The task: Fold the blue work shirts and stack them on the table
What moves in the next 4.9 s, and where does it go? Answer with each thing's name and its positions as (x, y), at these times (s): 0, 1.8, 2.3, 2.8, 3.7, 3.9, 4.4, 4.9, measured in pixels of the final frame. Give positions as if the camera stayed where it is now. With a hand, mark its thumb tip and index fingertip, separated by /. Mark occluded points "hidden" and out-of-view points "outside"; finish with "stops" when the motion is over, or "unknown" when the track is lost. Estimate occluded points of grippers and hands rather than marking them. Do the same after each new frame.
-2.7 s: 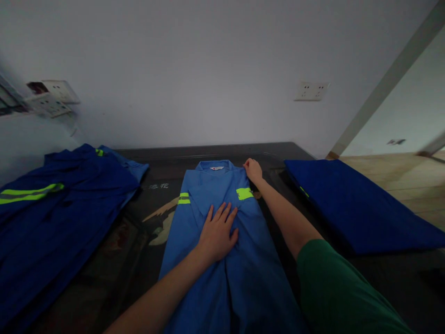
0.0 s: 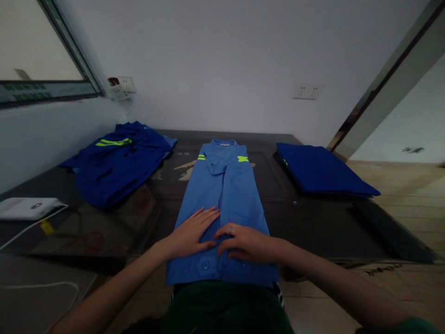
light blue work shirt: (222, 199) (232, 234) (248, 230) (226, 203) stops
left hand: (215, 245)/(222, 215) (169, 278)/(194, 245) unknown
right hand: (227, 257)/(218, 257) (333, 300)/(301, 288) (326, 182)/(313, 167) (246, 164)/(244, 159) (248, 167)/(242, 162) (247, 166)/(243, 160) (253, 164)/(250, 158) (253, 162)/(249, 160)

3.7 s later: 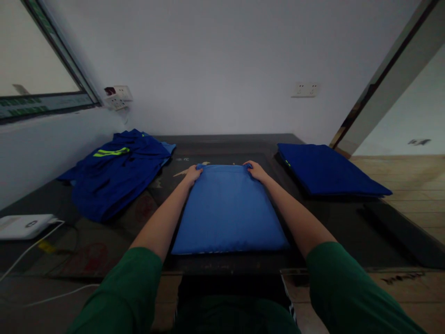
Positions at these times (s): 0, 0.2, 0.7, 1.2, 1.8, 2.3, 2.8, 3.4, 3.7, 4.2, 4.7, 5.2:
left hand: (204, 170)/(203, 170) (202, 169)/(199, 170) (197, 164)/(197, 171) (198, 169)/(194, 167) (214, 176)/(211, 169) (208, 175)/(204, 170) (224, 181)/(223, 172) (230, 209)/(231, 195) (229, 209)/(231, 195) (232, 234)/(232, 213) (213, 238)/(215, 212) (219, 241)/(219, 214)
right hand: (249, 170)/(242, 166) (248, 170)/(243, 164) (254, 168)/(250, 162) (253, 166)/(249, 163) (230, 176)/(231, 169) (247, 175)/(249, 169) (238, 179)/(237, 171) (237, 206)/(233, 194) (238, 208)/(235, 195) (232, 237)/(230, 213) (255, 235)/(248, 217) (223, 243)/(222, 219)

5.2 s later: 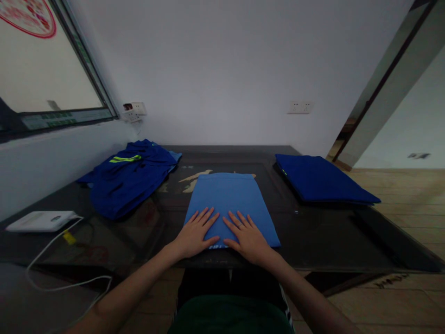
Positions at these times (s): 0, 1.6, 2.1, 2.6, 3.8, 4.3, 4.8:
light blue work shirt: (229, 206) (227, 205) (286, 165) (333, 158) (321, 179) (320, 176) (315, 175)
left hand: (219, 239)/(220, 216) (209, 175)/(208, 170) unknown
right hand: (223, 240)/(222, 219) (264, 208)/(261, 196) (330, 162)/(324, 152) (383, 161)/(376, 155) (362, 184)/(360, 182) (310, 164)/(312, 162) (305, 166)/(301, 166)

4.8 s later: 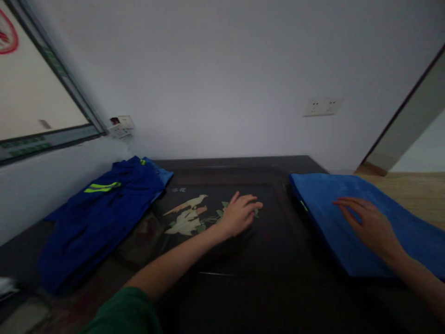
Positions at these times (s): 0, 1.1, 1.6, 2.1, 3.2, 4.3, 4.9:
dark blue shirt with reflective stripe: (101, 212) (68, 231) (66, 219) hidden outside hidden hidden
left hand: (252, 214)/(260, 208) (88, 212)/(98, 207) (67, 161)/(91, 156) unknown
right hand: (341, 209)/(332, 204) (231, 319)/(221, 306) (227, 311)/(219, 300) (263, 262)/(253, 248) (224, 215)/(228, 208) (196, 255)/(187, 252) (220, 235)/(219, 223)

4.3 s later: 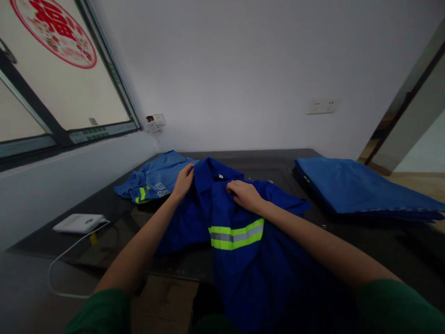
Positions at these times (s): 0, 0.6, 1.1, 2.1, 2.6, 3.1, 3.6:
dark blue shirt with reflective stripe: (254, 255) (251, 258) (248, 258) (280, 227) (259, 275) (257, 284) (270, 245)
left hand: (197, 168)/(200, 171) (191, 178)/(194, 182) (186, 196)/(186, 197) outside/(94, 5) unknown
right hand: (233, 195)/(226, 194) (245, 192)/(243, 185) (240, 189)/(238, 187) unknown

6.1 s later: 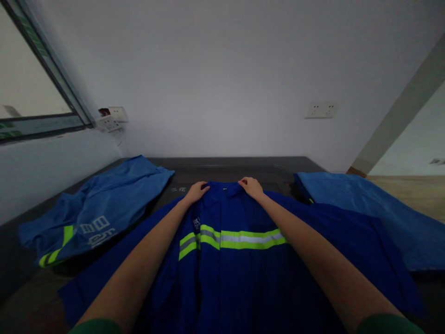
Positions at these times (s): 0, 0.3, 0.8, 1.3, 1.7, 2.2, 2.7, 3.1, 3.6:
left hand: (209, 187)/(209, 185) (209, 182)/(209, 183) (206, 181)/(205, 185) (207, 182)/(206, 187) (207, 184)/(208, 185) (207, 185)/(209, 178) (204, 185)/(205, 183) (213, 197)/(210, 186) (184, 193)/(185, 186)
right hand: (239, 182)/(240, 183) (235, 185)/(235, 185) (242, 193)/(242, 197) (239, 190)/(241, 185) (237, 192)/(239, 181) (208, 181)/(209, 183) (231, 178)/(228, 176) (232, 199)/(234, 188) (236, 199)/(235, 189)

